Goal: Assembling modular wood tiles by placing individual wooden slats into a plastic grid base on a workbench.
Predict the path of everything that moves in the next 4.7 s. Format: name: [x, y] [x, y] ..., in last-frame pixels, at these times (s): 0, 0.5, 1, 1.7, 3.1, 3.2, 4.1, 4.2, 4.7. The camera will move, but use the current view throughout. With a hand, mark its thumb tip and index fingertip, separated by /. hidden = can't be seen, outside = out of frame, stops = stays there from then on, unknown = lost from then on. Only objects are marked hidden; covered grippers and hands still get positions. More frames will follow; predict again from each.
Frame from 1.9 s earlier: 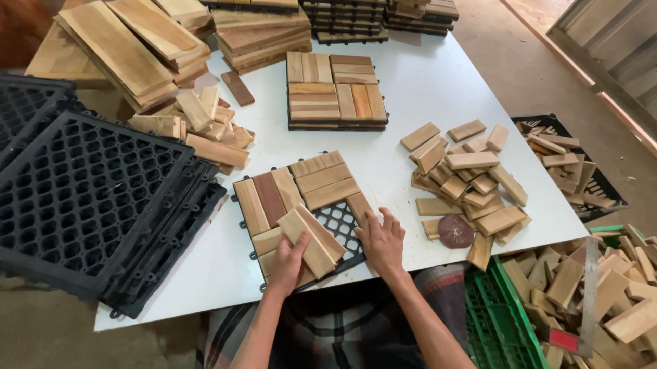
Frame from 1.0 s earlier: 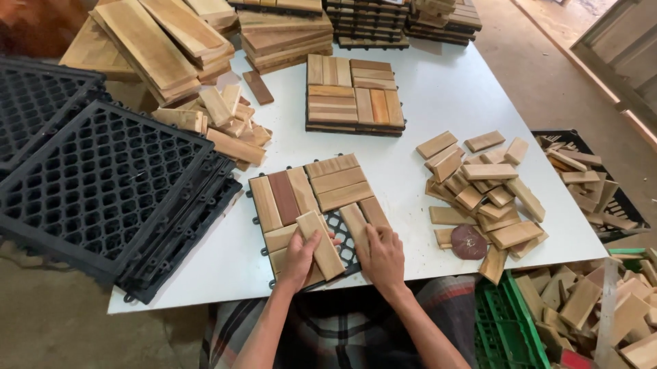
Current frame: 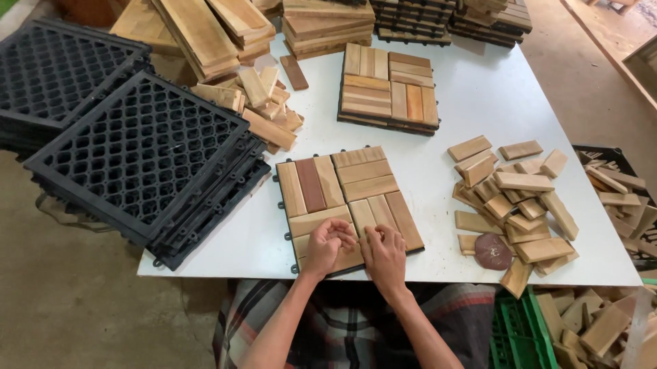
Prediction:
wood slat tile on black plastic grid base: [347, 210] [346, 209] [349, 213] [348, 213] [369, 201] [369, 202] [364, 203] stops
light wooden slat: [365, 225] [399, 180] stops
left hand: [338, 243]/[349, 229] [318, 246]/[289, 219] [308, 239]/[291, 214] [305, 265]/[287, 247] [322, 228]/[319, 233] [333, 219]/[326, 215] [339, 224]/[330, 204] [339, 225]/[330, 205] [337, 224]/[326, 200]
right hand: [364, 240]/[366, 230] [395, 248]/[412, 225] [392, 275]/[414, 249] [392, 274]/[419, 246] [353, 272]/[372, 229] [349, 262]/[365, 222] [372, 222]/[378, 203] [374, 222]/[380, 203] [356, 200]/[360, 181]

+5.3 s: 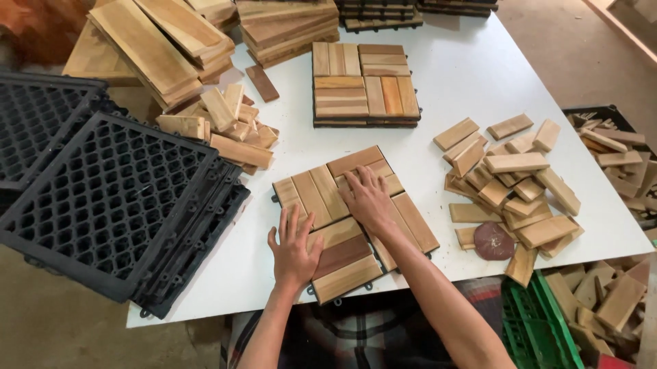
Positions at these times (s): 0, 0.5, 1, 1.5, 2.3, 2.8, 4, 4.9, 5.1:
metal try square with red handle: [648, 323] [648, 323] [648, 323] [648, 323] [648, 323] [648, 323] [648, 323] [646, 321] [481, 279]
left hand: [322, 237]/[314, 215] [321, 236]/[316, 213] [321, 239]/[315, 215] [321, 238]/[310, 213] [321, 240]/[308, 212] [323, 242]/[312, 214] [318, 257]/[307, 221] [339, 256]/[321, 227] [378, 250]/[364, 222]
right hand: [340, 192]/[345, 174] [334, 171]/[345, 156] [350, 174]/[354, 159] [332, 255]/[334, 230] [370, 220]/[377, 207] [377, 221]/[382, 219] [427, 275]/[438, 256] [610, 359]/[606, 359] [504, 336]/[491, 330]

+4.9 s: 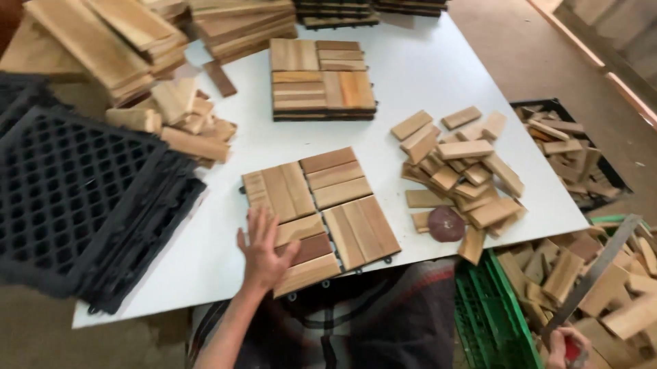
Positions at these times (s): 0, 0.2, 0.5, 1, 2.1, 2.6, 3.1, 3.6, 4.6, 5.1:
metal try square with red handle: [583, 290] [436, 257] [330, 233] [317, 225] [311, 228] [317, 211] [325, 203] [321, 206] stops
left hand: [300, 241]/[283, 214] [337, 233]/[325, 207] [306, 207]/[305, 192] [313, 202]/[306, 189] [318, 205]/[312, 189] [288, 197]/[290, 190] [269, 220]/[262, 219] [264, 220]/[262, 219] [254, 221]/[256, 219] [254, 224]/[255, 223]
right hand: [555, 328]/[553, 328] [459, 311]/[448, 306] [353, 268]/[349, 267] [332, 249]/[333, 246] [333, 271]/[338, 269] [358, 250]/[355, 242] [373, 195]/[368, 187] stops

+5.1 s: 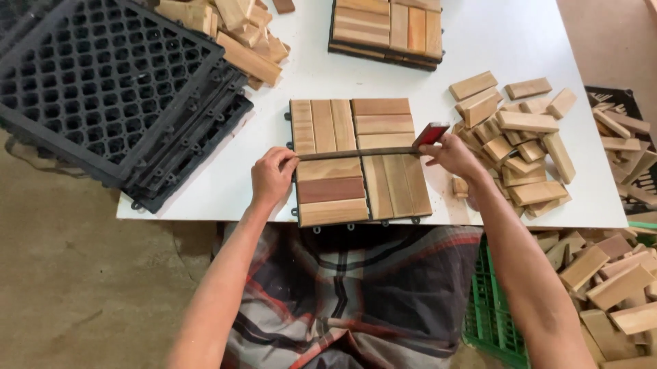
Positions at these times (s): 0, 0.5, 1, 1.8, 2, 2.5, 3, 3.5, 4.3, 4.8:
metal try square with red handle: [375, 152] [490, 120] [600, 288] [483, 146] [386, 145] [250, 179] [248, 165] [243, 155] stops
left hand: [296, 158]/[297, 157] [293, 156]/[292, 152] [301, 161]/[299, 156] [300, 160]/[295, 154] [298, 160]/[295, 156] [243, 191]/[251, 190] [243, 175]/[241, 169] [263, 184]/[250, 176] [340, 186]/[325, 160] [342, 183]/[327, 157]
right hand: [421, 148]/[419, 142] [523, 158]/[530, 149] [580, 309]/[579, 311] [490, 184]/[489, 186] [410, 189]/[415, 184] [278, 223]/[276, 226] [263, 223]/[271, 204] [284, 208]/[286, 185] [374, 170]/[382, 156] [369, 182]/[379, 157]

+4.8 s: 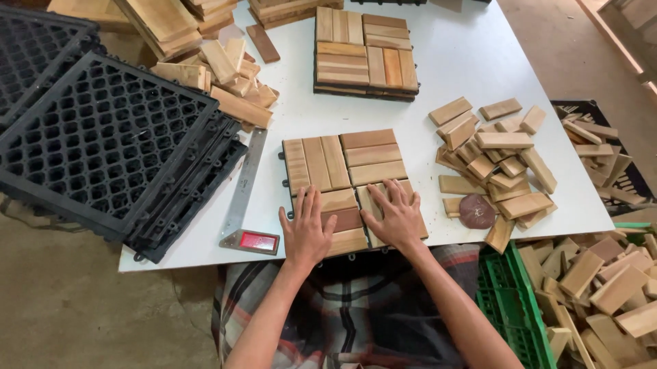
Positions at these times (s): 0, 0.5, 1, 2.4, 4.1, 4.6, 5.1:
wood slat tile on black plastic grid base: [352, 190] [350, 193] [350, 195] [352, 192] [349, 245] [355, 247] [359, 240]
left hand: [336, 215]/[320, 192] [327, 256]/[298, 219] [308, 264]/[292, 218] [295, 207]/[277, 190] [270, 266]/[277, 269] unknown
right hand: [362, 211]/[369, 186] [399, 232]/[421, 207] [398, 259]/[420, 230] [400, 261]/[410, 255] [425, 266]/[401, 284] [440, 263]/[416, 274] [455, 242]/[425, 259]

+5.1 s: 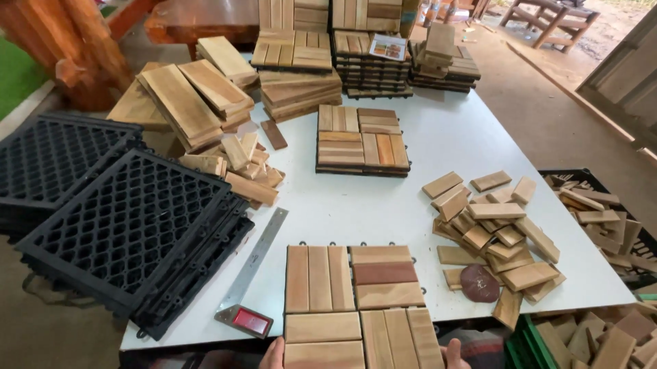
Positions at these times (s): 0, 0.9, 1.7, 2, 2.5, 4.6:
wood slat tile on black plastic grid base: [356, 311] [360, 126] [356, 113] [356, 113] [355, 108] [340, 132]
metal try square with red handle: [248, 272] [248, 272] [248, 272] [248, 272] [248, 272] [383, 247]
left hand: [287, 355]/[282, 338] [311, 131]/[313, 142] [313, 120]/[311, 131] [329, 146]/[315, 142] [330, 148]/[314, 146] [321, 322]/[308, 295]
right hand: [454, 311]/[427, 331] [408, 157]/[404, 176] [403, 141]/[402, 153] [382, 161]/[408, 141] [367, 181]/[392, 161] [372, 319]/[380, 294]

